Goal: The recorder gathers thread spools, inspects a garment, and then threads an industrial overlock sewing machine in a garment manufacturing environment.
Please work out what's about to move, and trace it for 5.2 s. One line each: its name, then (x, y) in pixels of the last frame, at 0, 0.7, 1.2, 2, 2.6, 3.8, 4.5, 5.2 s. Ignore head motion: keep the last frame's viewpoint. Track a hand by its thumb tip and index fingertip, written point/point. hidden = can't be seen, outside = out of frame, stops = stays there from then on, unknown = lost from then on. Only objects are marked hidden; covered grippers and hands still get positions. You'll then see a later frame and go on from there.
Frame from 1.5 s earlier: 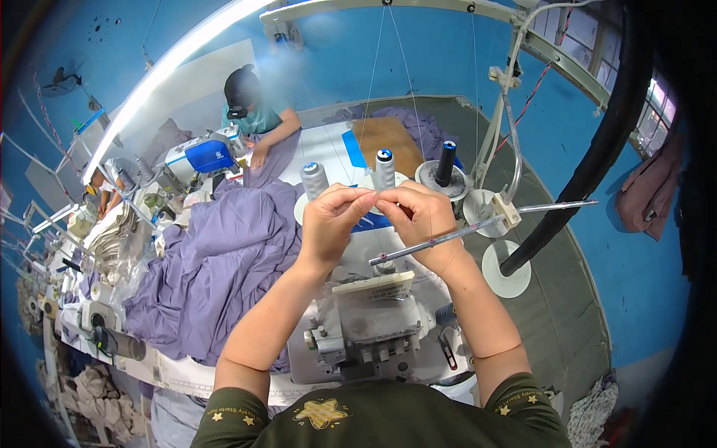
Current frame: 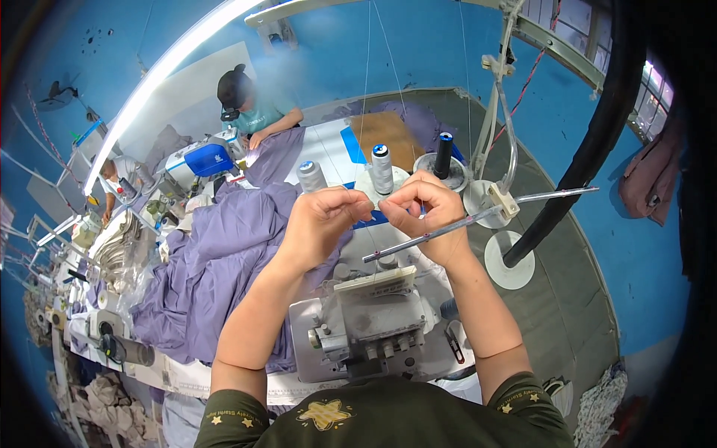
thin white thread strand: (375, 205) (375, 208) (380, 211) (384, 210) (385, 201) (382, 188) (379, 187) (373, 192)
left hand: (368, 208)/(368, 208) (368, 206)/(372, 210) (370, 215)/(376, 213) (370, 217)/(375, 212) (377, 213)/(373, 193) (374, 192)/(374, 191) (363, 201)/(365, 194) (364, 199)/(367, 192)
right hand: (386, 207)/(392, 205) (381, 211)/(390, 208) (386, 212)/(399, 214) (452, 180)/(459, 204) (392, 222)/(393, 198) (394, 180)/(378, 173) (393, 184)/(390, 184) (375, 200)/(374, 201)

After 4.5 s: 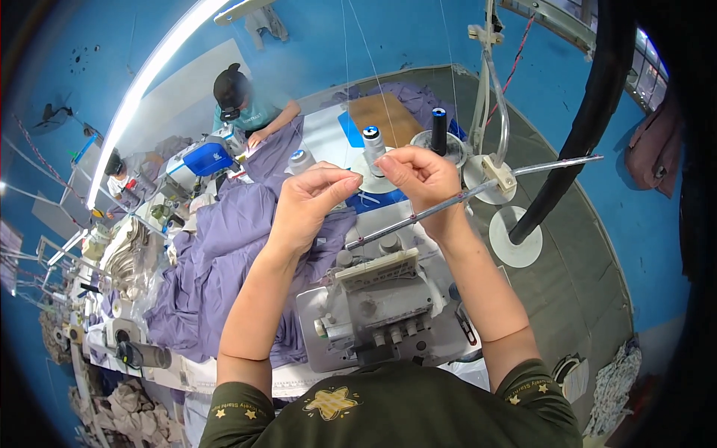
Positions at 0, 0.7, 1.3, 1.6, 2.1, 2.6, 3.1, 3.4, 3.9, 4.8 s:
thin white thread strand: (369, 170) (364, 176) (359, 189) (357, 191) (365, 199) (370, 193) stops
left hand: (353, 186)/(356, 178) (355, 184)/(358, 176) (347, 178)/(356, 179) (349, 184)/(352, 180) (355, 196)/(358, 192) (361, 199)/(365, 200) (360, 201)/(361, 193) (357, 205)/(364, 200) (357, 196)/(361, 197) (358, 195)/(365, 197)
right hand: (383, 165)/(380, 166) (366, 184)/(366, 185) (363, 207)/(365, 205) (369, 218)/(368, 209) (374, 206)/(377, 203) (376, 190)/(386, 185) (384, 218)/(382, 210) (379, 194)/(385, 187) (374, 199)/(384, 192) (378, 198)/(388, 195)

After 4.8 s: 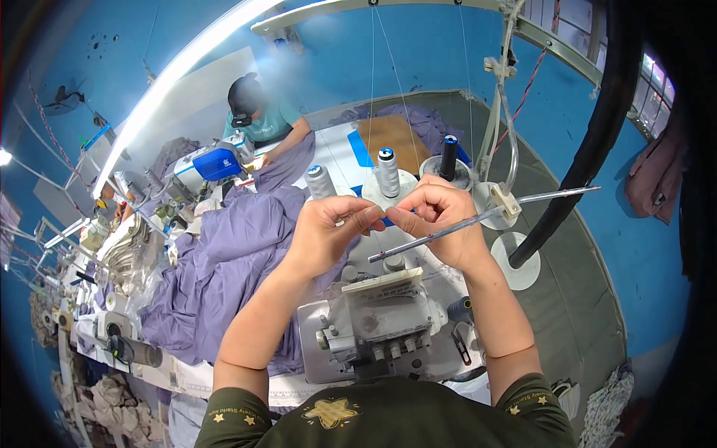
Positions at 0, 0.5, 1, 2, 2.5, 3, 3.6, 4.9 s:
blue-grey thread cone with yellow core: (459, 309) (459, 309) (459, 309) hidden hidden (463, 309) (485, 350) (492, 338)
left hand: (375, 213)/(380, 215) (380, 217)/(384, 218) (382, 220)/(390, 214) (342, 200)/(345, 193) (328, 202)/(333, 182) (305, 289)/(266, 263) (453, 371)/(469, 342) (484, 343)/(495, 332)
right hand: (393, 217)/(402, 215) (391, 221)/(403, 220) (395, 215)/(408, 217) (426, 212)/(422, 199) (488, 301)/(491, 294) (470, 317)/(481, 298) (500, 350)/(510, 333) (520, 375)/(528, 365)

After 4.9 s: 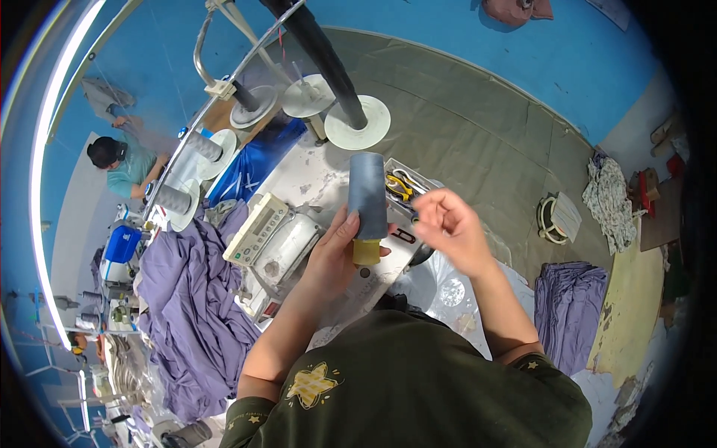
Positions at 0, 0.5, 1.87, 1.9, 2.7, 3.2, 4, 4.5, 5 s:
blue-grey thread cone with yellow core: (367, 203) (386, 208) (408, 224) (412, 221) (411, 213) (415, 208) (199, 81) (232, 98) (301, 133)
left hand: (352, 213)/(369, 195) (369, 217)/(385, 200) (363, 236)/(384, 216) (364, 241)/(378, 215) (365, 253)/(357, 242) (376, 263)/(375, 261) (259, 336)/(262, 325) (226, 213)/(229, 198) (244, 89)/(227, 75)
right hand: (427, 217)/(430, 202) (416, 229)/(423, 197) (435, 198)/(411, 199) (441, 193)/(415, 194) (450, 181)/(439, 195) (449, 180)/(433, 192) (222, 79)/(243, 38) (269, 95)/(288, 54) (319, 153)/(341, 109)

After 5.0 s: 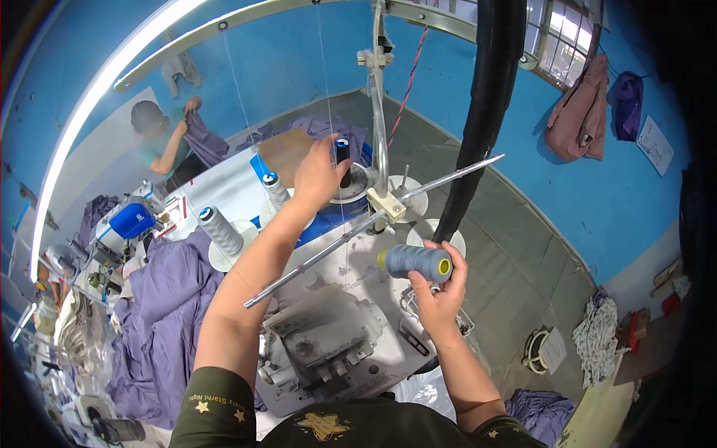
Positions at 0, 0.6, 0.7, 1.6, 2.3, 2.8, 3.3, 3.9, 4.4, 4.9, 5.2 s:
blue-grey thread cone with yellow core: (417, 263) (414, 269) (418, 271) (367, 182) (336, 158) (342, 155) stops
black thread spool with blue tip: (343, 161) (378, 148) (394, 150) hidden (405, 183) stops
left hand: (345, 161)/(334, 137) (380, 145)/(369, 125) (396, 152)/(386, 130) (345, 116)/(312, 97) (289, 159)/(307, 162) (303, 193)/(320, 197) (308, 213)/(313, 198) (334, 198)/(334, 191) (326, 209)/(322, 202) (314, 199)/(310, 199) (322, 208)/(319, 204)
right hand: (409, 275)/(444, 244) (406, 283)/(439, 251) (407, 284)/(440, 252) (373, 185)/(402, 158) (330, 157)/(346, 123) (383, 238)/(388, 226) (337, 191)/(328, 192) (374, 212)/(365, 209) (354, 218)/(354, 218) (358, 242)/(359, 240) (354, 234)/(349, 232)

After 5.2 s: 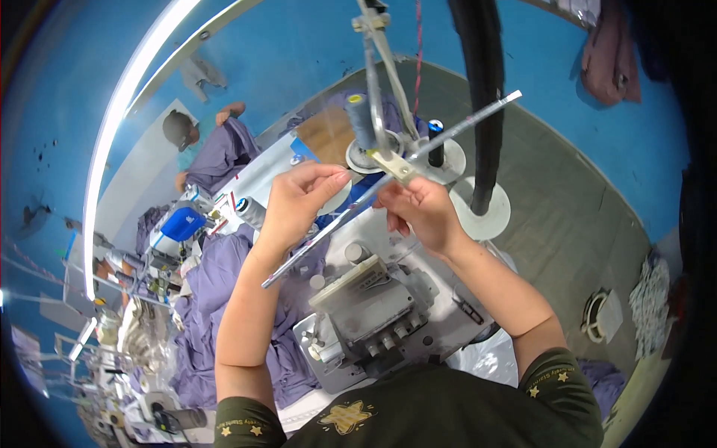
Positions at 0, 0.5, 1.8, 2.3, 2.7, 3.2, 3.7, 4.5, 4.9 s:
left hand: (346, 179)/(345, 176) (359, 183)/(361, 176) (358, 183)/(358, 178) (352, 176)/(354, 173) (354, 177)/(355, 173) (337, 156)/(348, 160) (331, 157)/(342, 162) (349, 178)/(349, 175) (343, 172)/(347, 170)
right hand: (384, 202)/(380, 200) (380, 180)/(393, 164) (366, 187)/(377, 165) (369, 177)/(382, 156) (365, 179)/(380, 160) (364, 184)/(376, 160) (352, 199)/(361, 164) (354, 173)/(357, 167) (358, 166)/(365, 165)

